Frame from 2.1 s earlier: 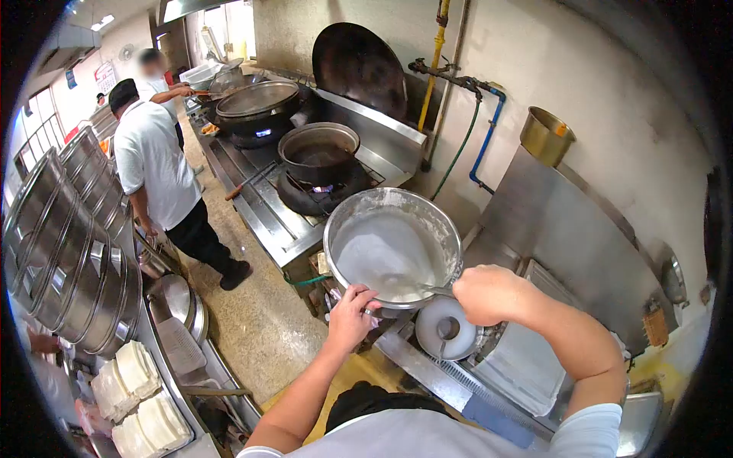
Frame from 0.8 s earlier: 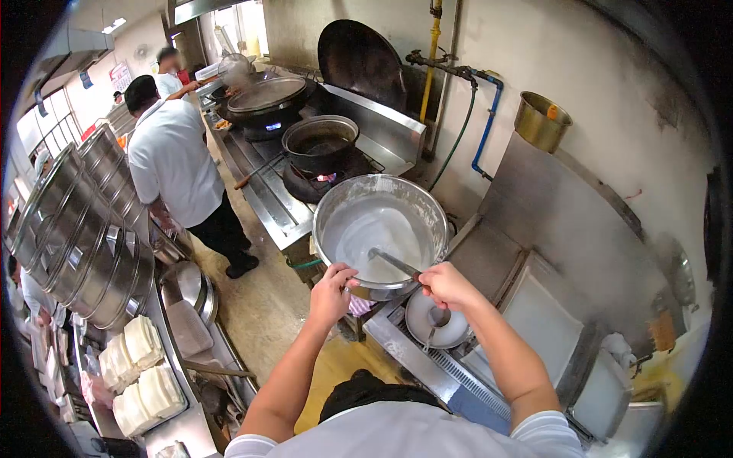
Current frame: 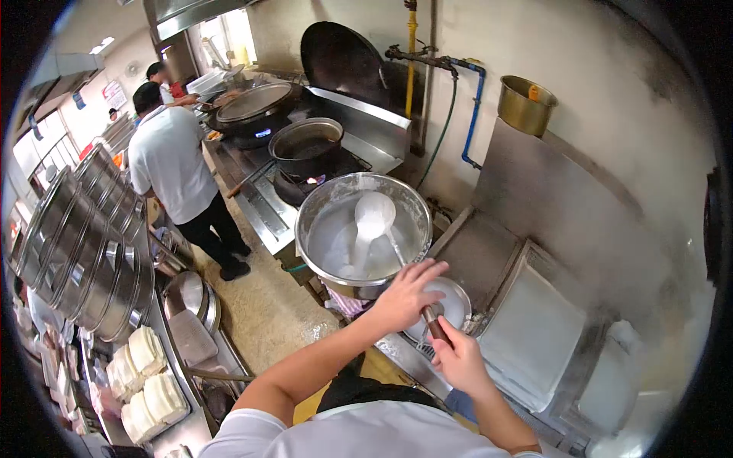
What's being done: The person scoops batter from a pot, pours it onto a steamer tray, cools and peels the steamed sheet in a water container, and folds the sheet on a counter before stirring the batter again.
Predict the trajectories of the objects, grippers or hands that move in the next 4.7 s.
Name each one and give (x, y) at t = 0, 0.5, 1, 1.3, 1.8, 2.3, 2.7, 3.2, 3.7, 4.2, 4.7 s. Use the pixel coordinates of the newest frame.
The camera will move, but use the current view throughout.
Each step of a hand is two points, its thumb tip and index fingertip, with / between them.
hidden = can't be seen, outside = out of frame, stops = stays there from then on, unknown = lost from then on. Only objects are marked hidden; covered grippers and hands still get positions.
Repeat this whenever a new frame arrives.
long metal ladle with wooden handle: (403, 263) (406, 262) (367, 211) (341, 204) (306, 217) (300, 234) (295, 229) (420, 256) stops
small metal measuring scoop: (429, 313) (431, 311) (440, 303) (463, 229) (373, 219) (369, 231) (367, 236) (396, 227) (526, 310) (561, 333) (552, 345)
left hand: (425, 306)/(438, 294) (414, 254)/(422, 254) (373, 207)/(373, 200) (344, 199)/(343, 191) (309, 211)/(306, 204) (299, 217)/(297, 211) (299, 215)/(297, 203) (305, 267)/(296, 271) (426, 346)/(428, 341) (456, 369)/(453, 367) (449, 362)/(447, 361)
right hand: (436, 342)/(436, 323) (425, 326)/(435, 330) (435, 321)/(432, 319) (456, 250)/(451, 254) (387, 222)/(390, 223) (378, 240)/(380, 240) (382, 243)/(386, 245) (414, 240)/(418, 249) (530, 330)/(529, 336) (555, 347)/(554, 351) (547, 360)/(546, 363)

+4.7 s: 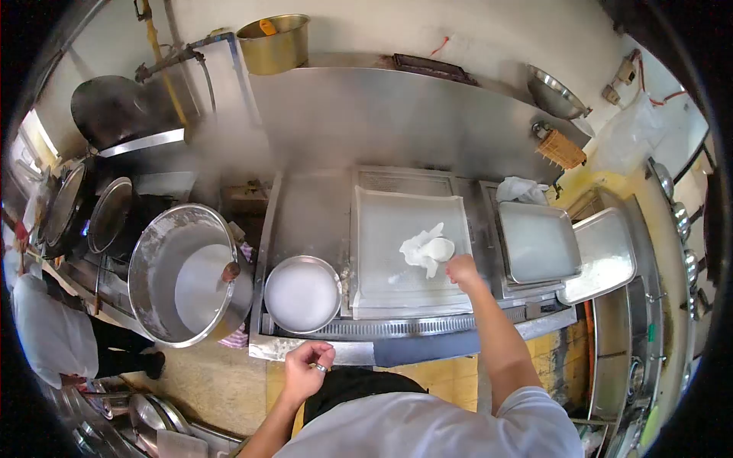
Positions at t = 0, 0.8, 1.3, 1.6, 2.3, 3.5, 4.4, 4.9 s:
small metal measuring scoop: (441, 251) hidden hidden hidden (472, 244) (449, 187) (446, 185) (367, 235)
left hand: (330, 352)/(329, 350) (319, 345)/(318, 343) (399, 308)/(385, 287) (414, 274)/(388, 251) (405, 261)/(385, 229) (326, 289)/(310, 277) (301, 301)/(298, 301) (305, 314)/(306, 314)
right hand: (446, 266)/(446, 269) (452, 253)/(453, 257) (453, 227)/(453, 221) (476, 249)/(473, 240) (471, 277)/(469, 265) (459, 212)/(455, 199) (457, 209)/(453, 198) (381, 261)/(375, 259)

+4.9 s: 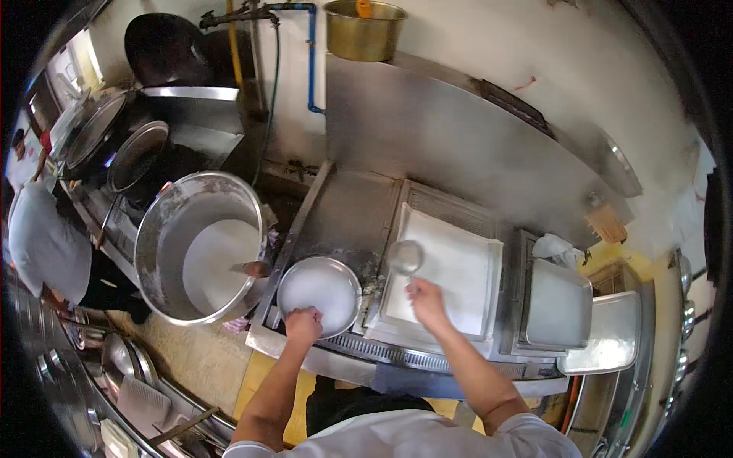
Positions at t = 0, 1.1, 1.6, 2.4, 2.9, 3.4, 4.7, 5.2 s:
small metal measuring scoop: (405, 260) (303, 295) stops
stainless steel steamer lid: hidden outside outside outside outside outside (480, 287) (448, 260)
white towel with blue edges: hidden outside outside outside outside outside (490, 261) (464, 239)
left hand: (317, 319)/(317, 319) (310, 405)/(298, 395) outside/(271, 455) outside unknown
right hand: (412, 290)/(406, 287) (314, 401)/(308, 386) outside/(281, 453) unknown

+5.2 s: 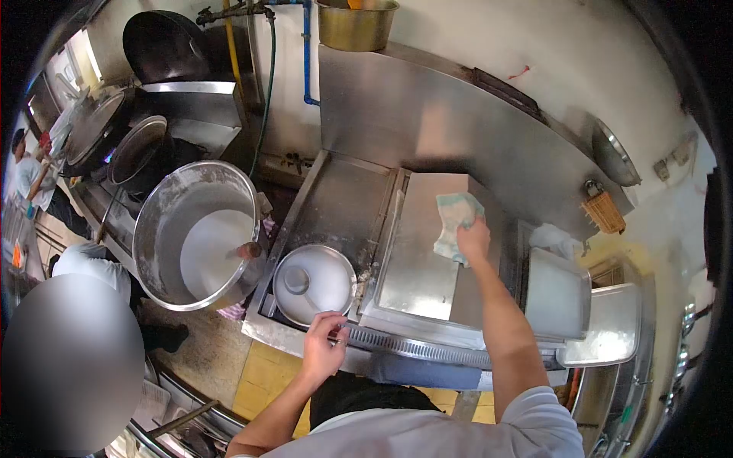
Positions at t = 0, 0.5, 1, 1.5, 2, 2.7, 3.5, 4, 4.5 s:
left hand: (345, 330)/(344, 320) (351, 315)/(351, 307) (374, 344)/(372, 331) (402, 423)/(384, 413) outside outside outside outside outside
right hand: (463, 227)/(475, 221) (458, 228)/(471, 223) (465, 252)/(477, 240) (408, 413)/(403, 400) outside/(385, 457) outside outside outside outside

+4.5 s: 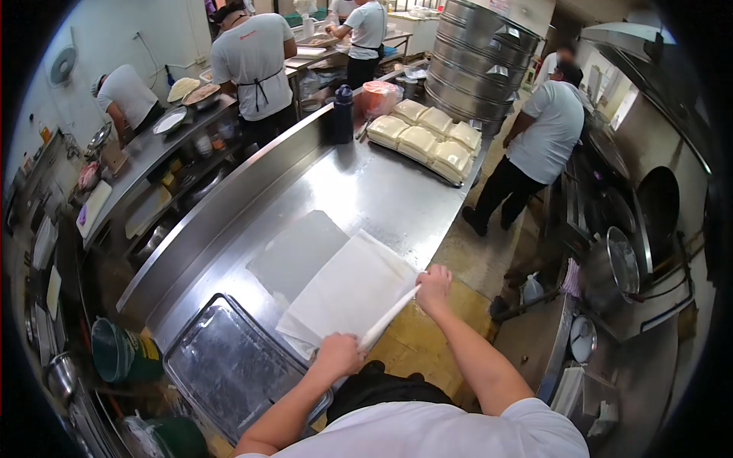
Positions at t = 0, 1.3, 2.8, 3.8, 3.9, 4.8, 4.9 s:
white steaming cloth with rice sheet: (349, 294) (479, 432) hidden hidden hidden hidden hidden
left hand: (365, 352)/(357, 342) (461, 416)/(471, 415) outside unknown
right hand: (420, 283)/(419, 286) outside unknown

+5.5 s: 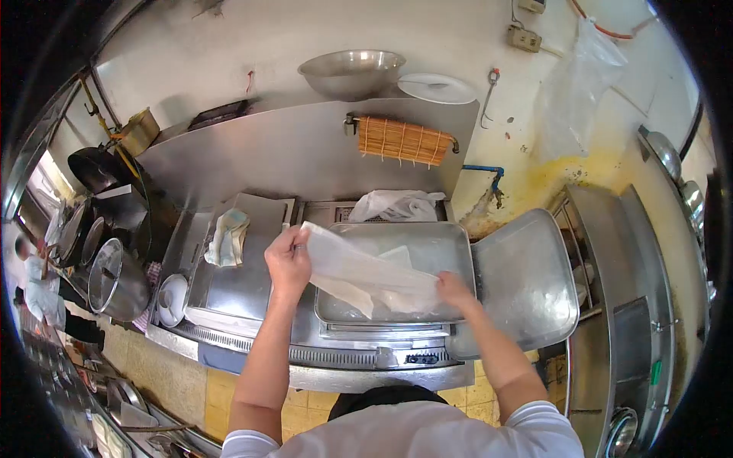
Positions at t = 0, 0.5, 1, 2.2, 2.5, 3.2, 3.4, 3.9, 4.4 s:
white steaming cloth with rice sheet: (366, 277) (366, 280) (393, 289) (372, 280) (391, 289) (387, 292) (390, 295) (377, 280) (392, 304)
left hand: (305, 250)/(313, 232) (303, 247)/(305, 240) (376, 278)/(376, 273) (339, 244)/(350, 228) (364, 265)/(375, 254) (340, 262)/(329, 254) (429, 266)/(425, 252) (372, 227)/(371, 221) (363, 312)/(355, 308)
right hand: (438, 283)/(436, 281) (435, 285)/(436, 283) (409, 275)/(409, 272) (402, 289)/(400, 285) (412, 279)/(408, 266) (442, 274)/(448, 271) (428, 250)/(421, 244) (409, 276)/(405, 278) (443, 306)/(446, 304)

